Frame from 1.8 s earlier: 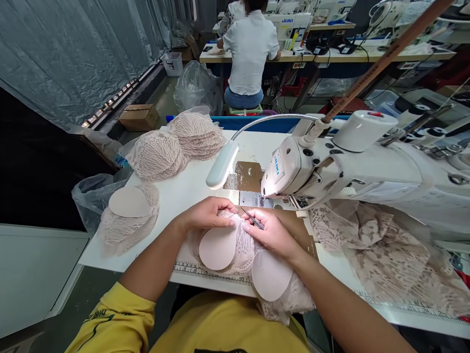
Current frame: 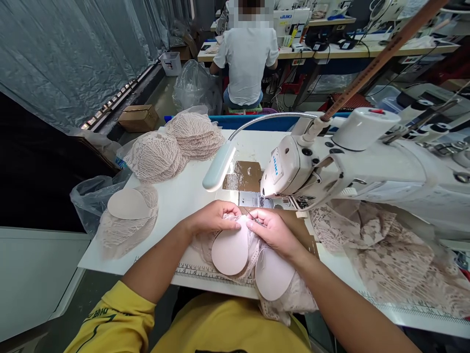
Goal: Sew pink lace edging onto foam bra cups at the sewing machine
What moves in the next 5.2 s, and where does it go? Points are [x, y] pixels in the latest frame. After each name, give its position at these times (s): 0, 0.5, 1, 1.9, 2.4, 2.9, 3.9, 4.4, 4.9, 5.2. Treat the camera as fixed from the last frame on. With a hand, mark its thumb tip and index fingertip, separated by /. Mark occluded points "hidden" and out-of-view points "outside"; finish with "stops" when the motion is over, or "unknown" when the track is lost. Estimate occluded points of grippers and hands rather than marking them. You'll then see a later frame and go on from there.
black thread snips: [253, 218] [251, 218] [253, 212] [223, 208] hidden hidden [348, 284] [345, 276] [358, 268] [367, 263]
foam bra cup with pink lace: [231, 250] [226, 248] [227, 248] [178, 194] [151, 157] stops
foam bra cup with pink lace: [278, 277] [277, 277] [277, 276] [212, 214] [189, 127] stops
foam bra cup with pink lace: hidden hidden hidden hidden hidden hidden [350, 205] [368, 215] outside [193, 345]
left hand: [241, 227]/[240, 221] [246, 221]/[245, 222] [246, 220]/[244, 223] [156, 189]/[160, 191] [156, 157]/[157, 145] [179, 203]/[183, 183] [331, 203]/[338, 194] [356, 214]/[351, 214] outside [194, 260]/[197, 251]
right hand: [245, 220]/[245, 223] [251, 222]/[248, 217] [254, 217]/[250, 214] [216, 204]/[212, 204] [191, 139]/[185, 131] unknown

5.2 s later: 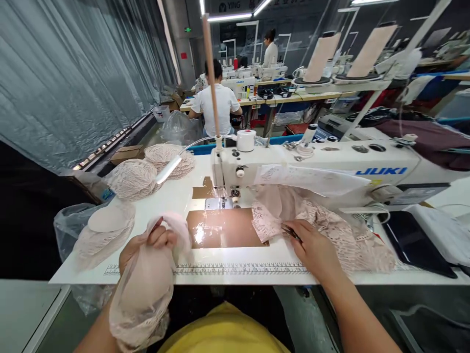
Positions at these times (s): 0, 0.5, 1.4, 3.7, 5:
black thread snips: [292, 233] [262, 225] [184, 246] [273, 236] [273, 236]
foam bra cup with pink lace: [143, 294] [153, 281] [152, 284] [194, 286] [203, 256]
foam bra cup with pink lace: [175, 233] [163, 225] [178, 223] [148, 230] [148, 230]
left hand: [150, 232]/[155, 229] [169, 243]/[180, 239] [168, 270]/[184, 253] unknown
right hand: [292, 234]/[281, 223] [256, 225]/[253, 217] [180, 249]/[187, 260] [208, 276]/[214, 281] [214, 257]/[218, 267]

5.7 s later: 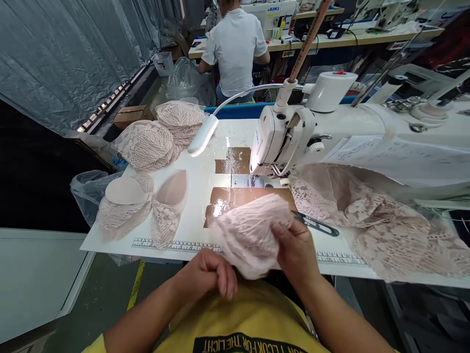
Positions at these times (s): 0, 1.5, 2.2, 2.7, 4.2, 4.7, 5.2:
foam bra cup with pink lace: [252, 233] [241, 255] [239, 253] [210, 182] [229, 186] [229, 185] [190, 198]
foam bra cup with pink lace: [169, 206] [169, 206] [169, 206] [169, 206] [169, 206] [169, 206] [172, 215]
left hand: [237, 284]/[229, 291] [236, 234]/[236, 243] [249, 233]/[243, 238] [225, 188]/[221, 196] [248, 189]/[256, 185] [244, 191]/[246, 179] [170, 193]/[168, 196]
right hand: [269, 228]/[268, 227] [253, 231]/[250, 227] [247, 229]/[252, 236] [273, 207]/[269, 207] [265, 196]/[253, 190] [263, 197]/[252, 191] [259, 199]/[250, 193]

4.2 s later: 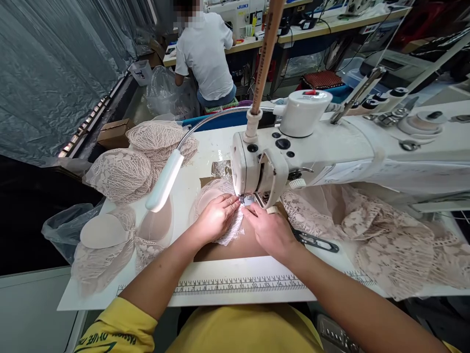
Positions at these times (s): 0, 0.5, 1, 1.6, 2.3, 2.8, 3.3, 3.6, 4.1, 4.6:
foam bra cup with pink lace: [217, 208] [215, 208] [152, 226] stops
foam bra cup with pink lace: [154, 233] [154, 233] [158, 251] [221, 298] [235, 300] [244, 301] [237, 350] [252, 323] [233, 319] [229, 293]
left hand: [237, 211]/[245, 205] [232, 213]/[234, 198] [152, 228]/[151, 230] [213, 324]/[205, 280] [198, 242]/[197, 227] [207, 303]/[220, 290] outside/[226, 304] [212, 349]/[224, 304] [210, 305]/[216, 279] [182, 273]/[193, 289]
right hand: [255, 216]/[243, 209] [254, 218]/[241, 210] [249, 221]/[240, 214] [207, 311]/[206, 289] unknown

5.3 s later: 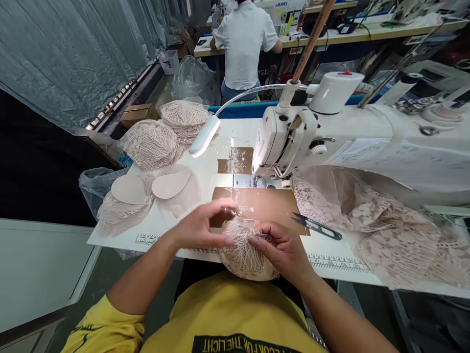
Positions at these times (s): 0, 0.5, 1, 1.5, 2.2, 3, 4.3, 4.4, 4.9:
foam bra cup with pink lace: [248, 249] [251, 244] [252, 243] [220, 209] [231, 196] [232, 187] [237, 229] [242, 228] [244, 221]
left hand: [230, 233]/[234, 209] [252, 235]/[249, 231] [251, 222]/[252, 228] [205, 185]/[202, 190] [256, 213]/[250, 216] [250, 191]/[257, 189] [238, 210]/[245, 204] [244, 213]/[250, 204] [247, 201]/[254, 190]
right hand: [251, 235]/[254, 240] [256, 222]/[259, 230] [257, 219]/[257, 222] [277, 210]/[273, 205] [264, 208]/[256, 211] [265, 200]/[253, 191] [268, 198]/[258, 196] stops

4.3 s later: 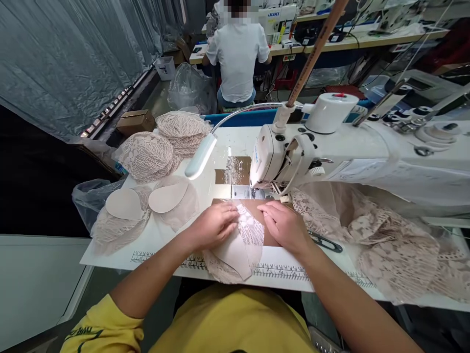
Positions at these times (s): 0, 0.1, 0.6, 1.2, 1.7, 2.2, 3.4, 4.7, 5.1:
foam bra cup with pink lace: [236, 245] [242, 243] [243, 234] [236, 220] [230, 216] [229, 214] [228, 216] [227, 202] [227, 194]
left hand: [237, 225]/[244, 218] [243, 227]/[249, 217] [246, 213]/[253, 201] [239, 209]/[251, 203] [243, 220]/[241, 225] [248, 228]/[251, 229] [248, 223]/[255, 214] [241, 204]/[252, 194] [244, 208]/[254, 202]
right hand: [267, 211]/[257, 208] [265, 214]/[254, 207] [266, 210]/[256, 204] [271, 210]/[258, 202] [268, 220]/[255, 215] [274, 240]/[257, 230] [275, 233]/[260, 229] [265, 216]/[256, 213] [265, 212]/[255, 207]

